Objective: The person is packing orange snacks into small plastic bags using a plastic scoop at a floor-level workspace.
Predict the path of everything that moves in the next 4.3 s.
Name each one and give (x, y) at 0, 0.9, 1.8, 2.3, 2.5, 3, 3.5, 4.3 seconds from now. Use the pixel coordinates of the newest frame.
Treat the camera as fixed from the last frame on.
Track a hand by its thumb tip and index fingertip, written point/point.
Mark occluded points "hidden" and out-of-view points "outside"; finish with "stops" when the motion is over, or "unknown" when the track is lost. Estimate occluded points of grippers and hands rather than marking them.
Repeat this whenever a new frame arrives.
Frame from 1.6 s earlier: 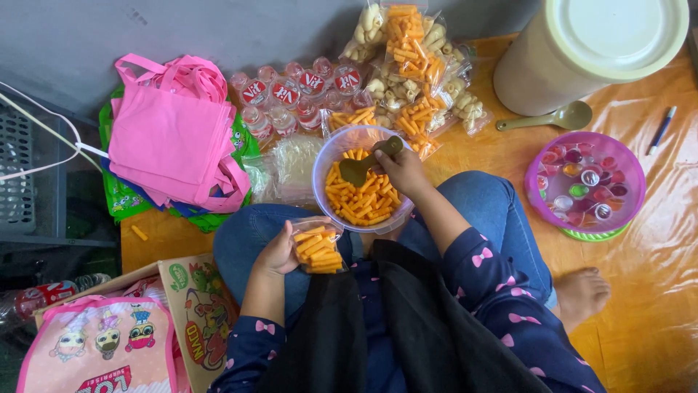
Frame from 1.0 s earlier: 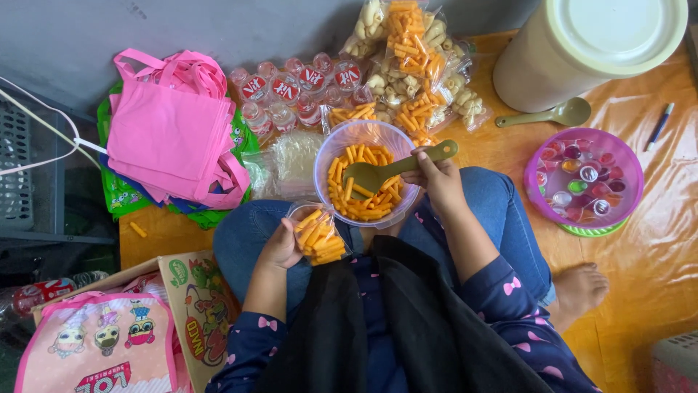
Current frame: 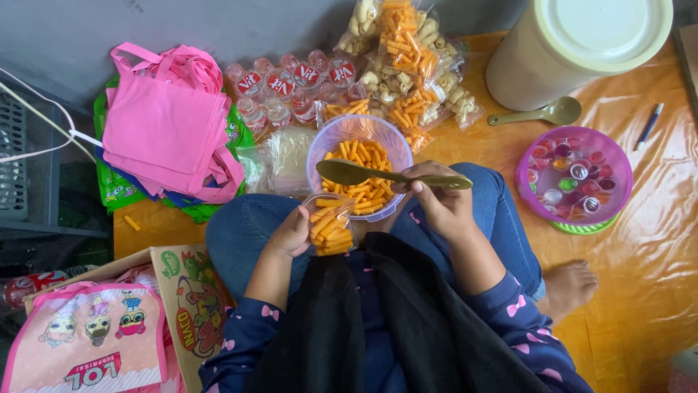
olive green plastic scoop: (387, 177) (362, 178) stops
small clear bag full of orange snacks: (329, 225) (333, 232) (333, 231) (338, 229) (340, 227) (345, 225) (349, 226) (354, 227)
left hand: (299, 206)/(341, 198) (311, 212)/(349, 202) (339, 217)/(336, 212) (341, 219)/(340, 211) (332, 214)/(336, 209) (336, 212)/(340, 209) (341, 213)/(343, 212) (348, 216)/(350, 216)
right hand: (407, 183)/(399, 175) (341, 218)/(338, 206) (351, 215)/(353, 209) (349, 216)/(350, 211) (351, 215)/(351, 205) (352, 214)/(354, 206) (351, 213)/(353, 210) (353, 216)/(356, 212)

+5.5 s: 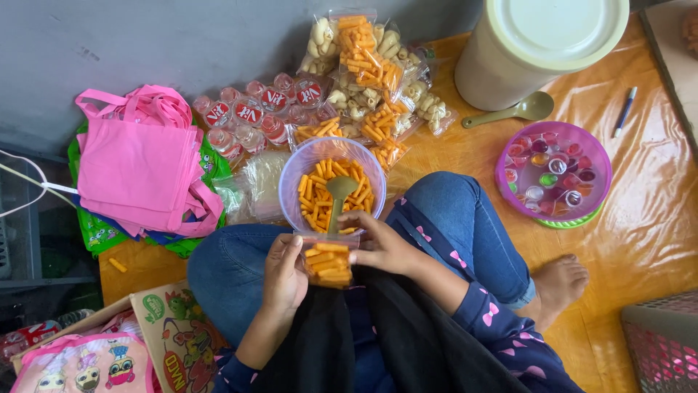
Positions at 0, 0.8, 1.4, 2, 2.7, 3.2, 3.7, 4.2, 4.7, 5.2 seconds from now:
small clear bag full of orange snacks: (327, 262) (376, 119) (369, 133) stops
small clear plastic bag: hidden hidden hidden (237, 168) (290, 233) (308, 244) (314, 260) (313, 253) (309, 268) (307, 296)
left hand: (301, 238)/(304, 243) (235, 185)/(226, 181) (267, 203)/(262, 203) (230, 176)/(223, 170) (283, 253)/(289, 251) (288, 279)/(290, 260) (281, 257)/(287, 255) (294, 262)/(285, 272) (274, 320)/(284, 250) (313, 332)/(327, 280)
right hand: (344, 258)/(339, 216) (373, 138)/(382, 125) (393, 126)/(396, 119) (397, 128)/(402, 119) (295, 261)/(308, 230) (333, 239)/(335, 232) (345, 248)/(350, 239) (341, 245)/(341, 241) (340, 276)/(339, 270) (327, 290)/(311, 285)

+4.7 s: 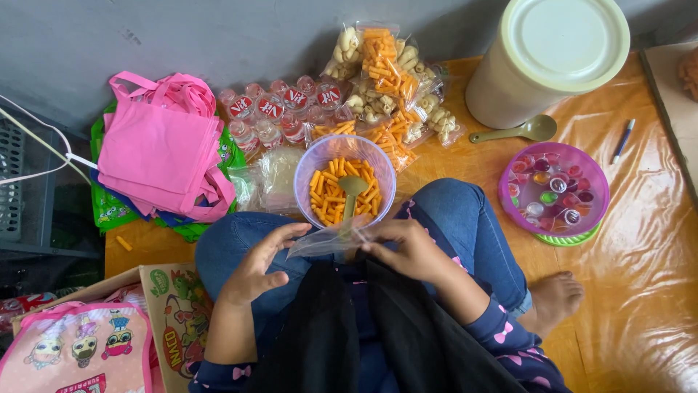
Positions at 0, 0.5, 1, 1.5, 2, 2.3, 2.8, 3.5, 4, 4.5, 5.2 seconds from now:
olive green plastic scoop: (350, 203) (350, 203) (346, 196) (354, 175) (376, 191) (393, 188) (383, 182) (363, 200) (364, 198) (366, 188) (342, 196)
small clear plastic bag: (328, 239) (320, 272) (280, 224) (282, 218) (282, 217) (290, 213) (298, 218) (283, 215) (289, 219) (295, 219) (287, 218)
left hand: (292, 284)/(304, 225) (324, 305)/(339, 259) (289, 227)/(276, 193) (301, 231)/(279, 191) (296, 225)/(279, 190) (317, 223)/(285, 185) (324, 221)/(300, 191) (305, 221)/(264, 190) (311, 223)/(283, 193) (321, 225)/(293, 194) (305, 216)/(276, 194)
right hand: (358, 248)/(358, 242) (345, 258)/(331, 252) (341, 207)/(329, 199) (346, 180)/(357, 184) (394, 169)/(384, 173) (421, 167)/(406, 172) (418, 163)/(402, 169) (372, 190)/(369, 190) (382, 182)/(378, 184) (390, 177)/(385, 180) (348, 194)/(346, 191)

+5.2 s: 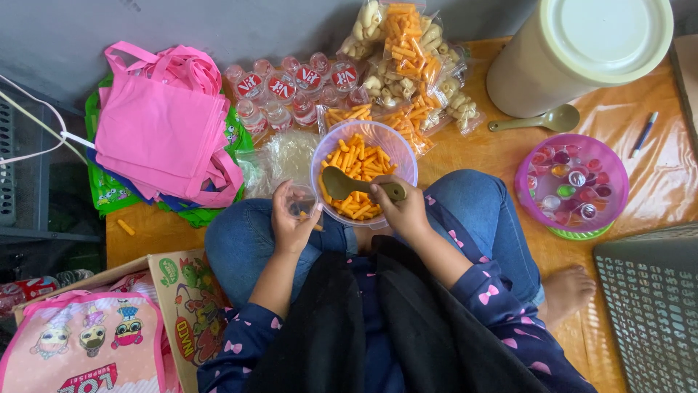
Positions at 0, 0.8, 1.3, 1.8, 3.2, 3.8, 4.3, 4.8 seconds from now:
olive green plastic scoop: (362, 187) (381, 177) (373, 185) (372, 189) (372, 175) (364, 181) (374, 186) (389, 188)
left hand: (321, 206)/(290, 182) (329, 213)/(305, 184) (332, 216)/(305, 184) (323, 209)/(302, 184) (323, 210)/(296, 183) (321, 208)/(294, 180) (330, 212)/(303, 183) (330, 214)/(303, 184)
right hand: (370, 186)/(368, 182) (416, 165)/(408, 167) (392, 195)/(388, 193) (379, 185)/(375, 183) (396, 180)/(384, 174) (390, 171)/(377, 175) (406, 182)/(395, 188) (397, 187)/(396, 189)

